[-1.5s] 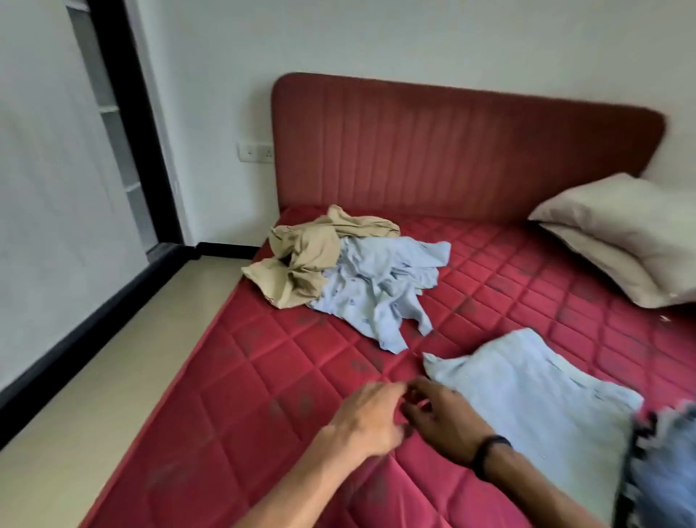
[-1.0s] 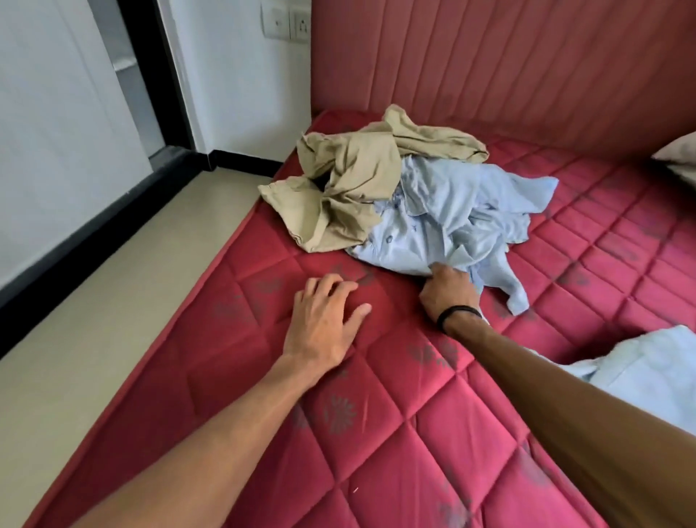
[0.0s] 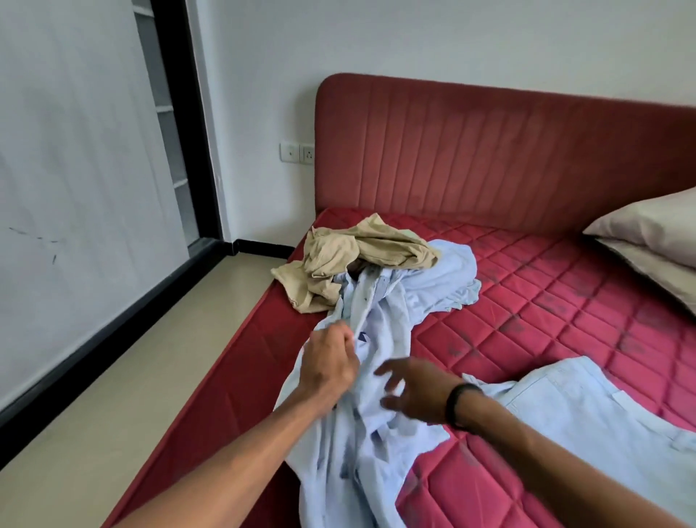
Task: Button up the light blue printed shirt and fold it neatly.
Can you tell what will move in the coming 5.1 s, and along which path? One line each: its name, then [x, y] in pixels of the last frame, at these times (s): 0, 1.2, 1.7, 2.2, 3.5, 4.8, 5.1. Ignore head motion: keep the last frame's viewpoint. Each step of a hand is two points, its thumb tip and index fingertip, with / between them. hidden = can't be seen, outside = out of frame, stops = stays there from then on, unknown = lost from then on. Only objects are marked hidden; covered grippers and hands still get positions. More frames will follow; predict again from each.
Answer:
light blue printed shirt: [364, 376] [284, 111] hidden [345, 441] outside outside outside

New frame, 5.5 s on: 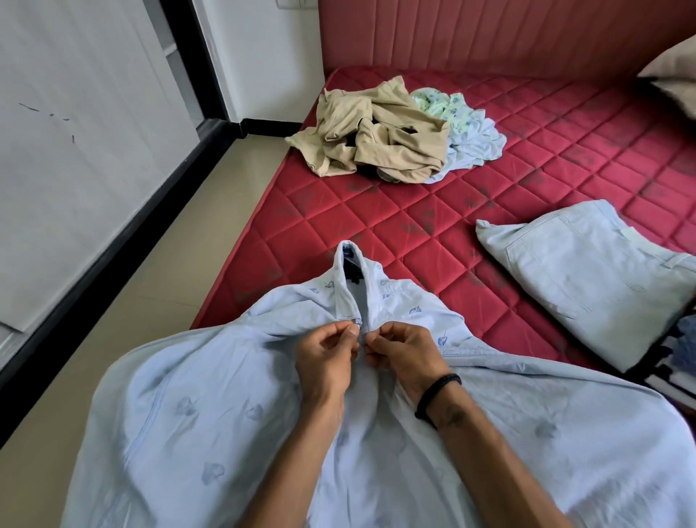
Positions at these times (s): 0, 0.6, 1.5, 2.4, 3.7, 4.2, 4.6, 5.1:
left hand: [353, 328]/[354, 325] [359, 332]/[357, 325] [366, 336]/[364, 336] [349, 332]/[354, 335] [353, 332]/[361, 328] [356, 334]/[358, 329] [351, 324]/[351, 319] [351, 331]/[347, 323]
right hand: [366, 341]/[368, 346] [369, 335]/[373, 341] [362, 341]/[366, 344] [354, 338]/[359, 336] [367, 332]/[371, 343] [361, 338]/[374, 348] [360, 333]/[368, 343] [360, 330]/[356, 338]

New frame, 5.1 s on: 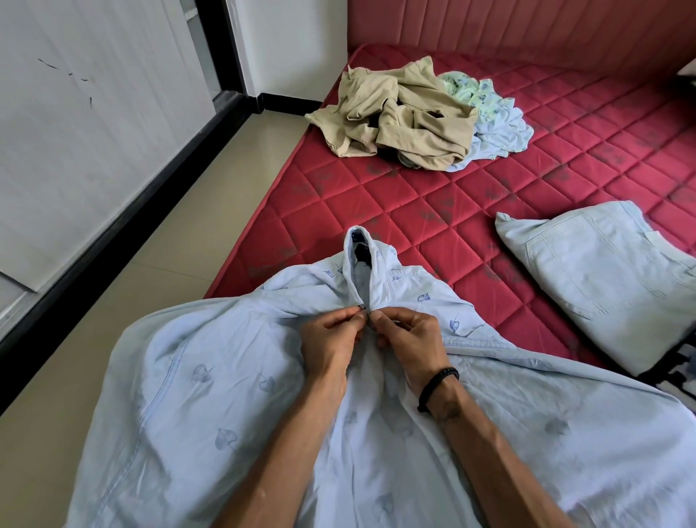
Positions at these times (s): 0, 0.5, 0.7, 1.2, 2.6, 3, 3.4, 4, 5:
light blue printed shirt: [370, 403] [372, 400] [371, 396] [372, 393] [388, 6] hidden hidden hidden [363, 285]
left hand: [364, 315]/[361, 307] [370, 314]/[367, 311] [361, 306]/[365, 310] [363, 308]/[369, 330] outside unknown

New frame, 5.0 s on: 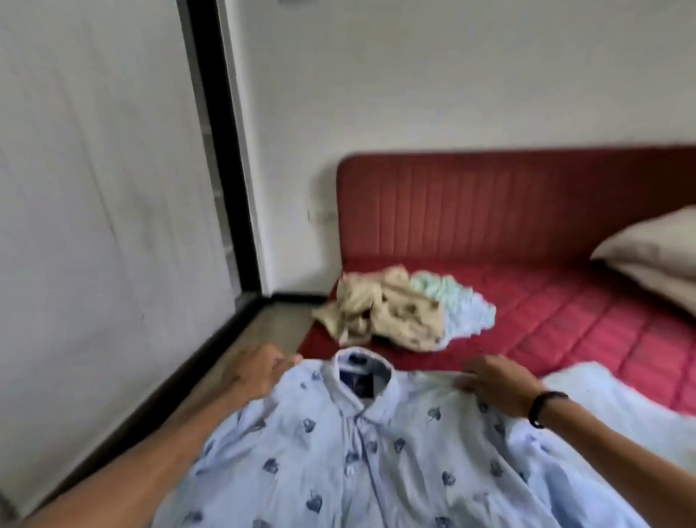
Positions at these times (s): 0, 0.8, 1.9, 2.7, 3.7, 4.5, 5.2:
light blue printed shirt: [370, 452] [379, 457] [375, 438] [374, 440] [374, 440] [371, 479] [378, 473]
left hand: [306, 355]/[267, 381] [366, 405]/[370, 412] [370, 402]/[369, 400] [367, 403]/[369, 399] [368, 394]/[365, 386] [369, 449]/[364, 448] [362, 435]/[359, 437]
right hand: [453, 383]/[467, 386] [378, 422]/[390, 412] [378, 406]/[384, 408] [377, 399]/[374, 405] [375, 395]/[375, 409] [372, 460]/[389, 454] [401, 435]/[398, 419]

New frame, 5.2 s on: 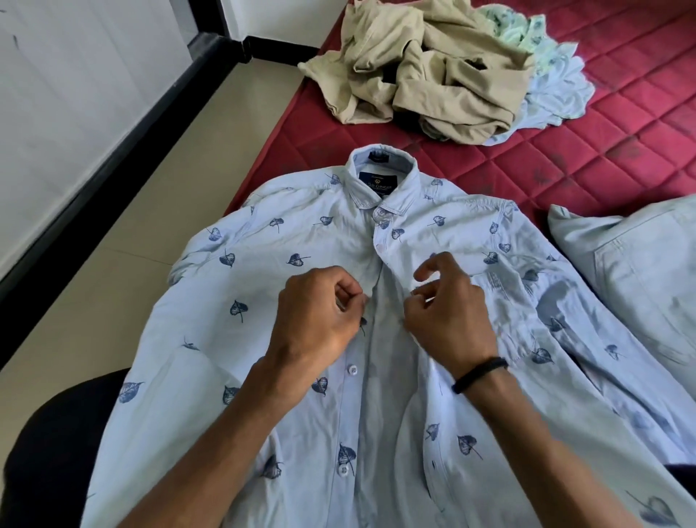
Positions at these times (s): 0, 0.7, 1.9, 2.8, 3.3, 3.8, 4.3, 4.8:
light blue printed shirt: [381, 343] [381, 345] [377, 351] [377, 345] [377, 349] [375, 378] [377, 415] [384, 408]
left hand: [364, 294]/[360, 297] [368, 301]/[367, 298] [375, 298]/[379, 298] [375, 290]/[373, 278] [382, 303]/[375, 280] [368, 333]/[372, 333] [359, 379]/[364, 366] [381, 370]/[379, 362]
right hand: [420, 299]/[419, 279] [403, 304]/[413, 311] [381, 307]/[381, 311] [385, 294]/[385, 308] [385, 297]/[381, 313] [399, 388]/[407, 358] [404, 387]/[402, 368] [399, 367]/[403, 378]

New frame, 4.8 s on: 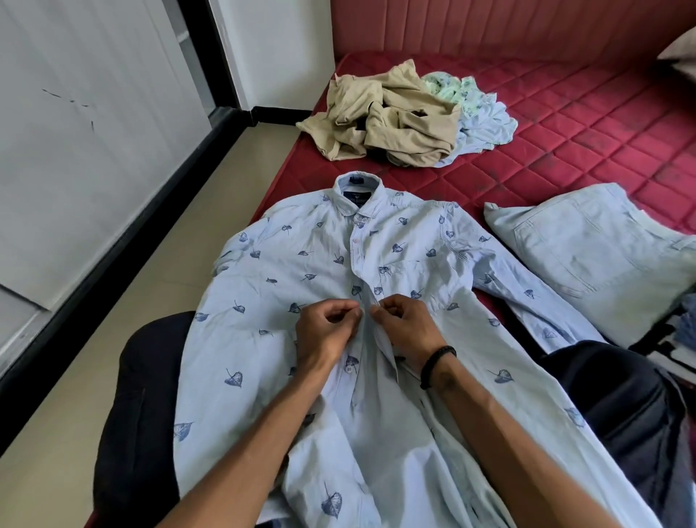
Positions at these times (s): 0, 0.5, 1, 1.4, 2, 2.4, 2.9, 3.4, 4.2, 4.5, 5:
light blue printed shirt: [364, 337] [360, 339] [361, 337] [360, 338] [360, 340] [361, 340] [361, 338] [357, 338] [356, 338] [354, 325] [361, 335]
left hand: [360, 311]/[359, 306] [357, 318]/[358, 315] [358, 318]/[357, 313] [357, 320]/[356, 313] [358, 320]/[356, 316] [356, 320]/[356, 316] [358, 322]/[359, 319] [353, 323]/[355, 316] [357, 312]/[340, 306] [353, 277]/[343, 270] [359, 333]/[361, 336]
right hand: [372, 308]/[377, 317] [363, 308]/[363, 309] [364, 315]/[361, 321] [367, 320]/[362, 319] [368, 314]/[368, 321] [369, 318]/[369, 328] [366, 311]/[361, 320] [361, 323]/[362, 321] [368, 314]/[367, 331] [360, 278]/[364, 286] [377, 343]/[374, 332]

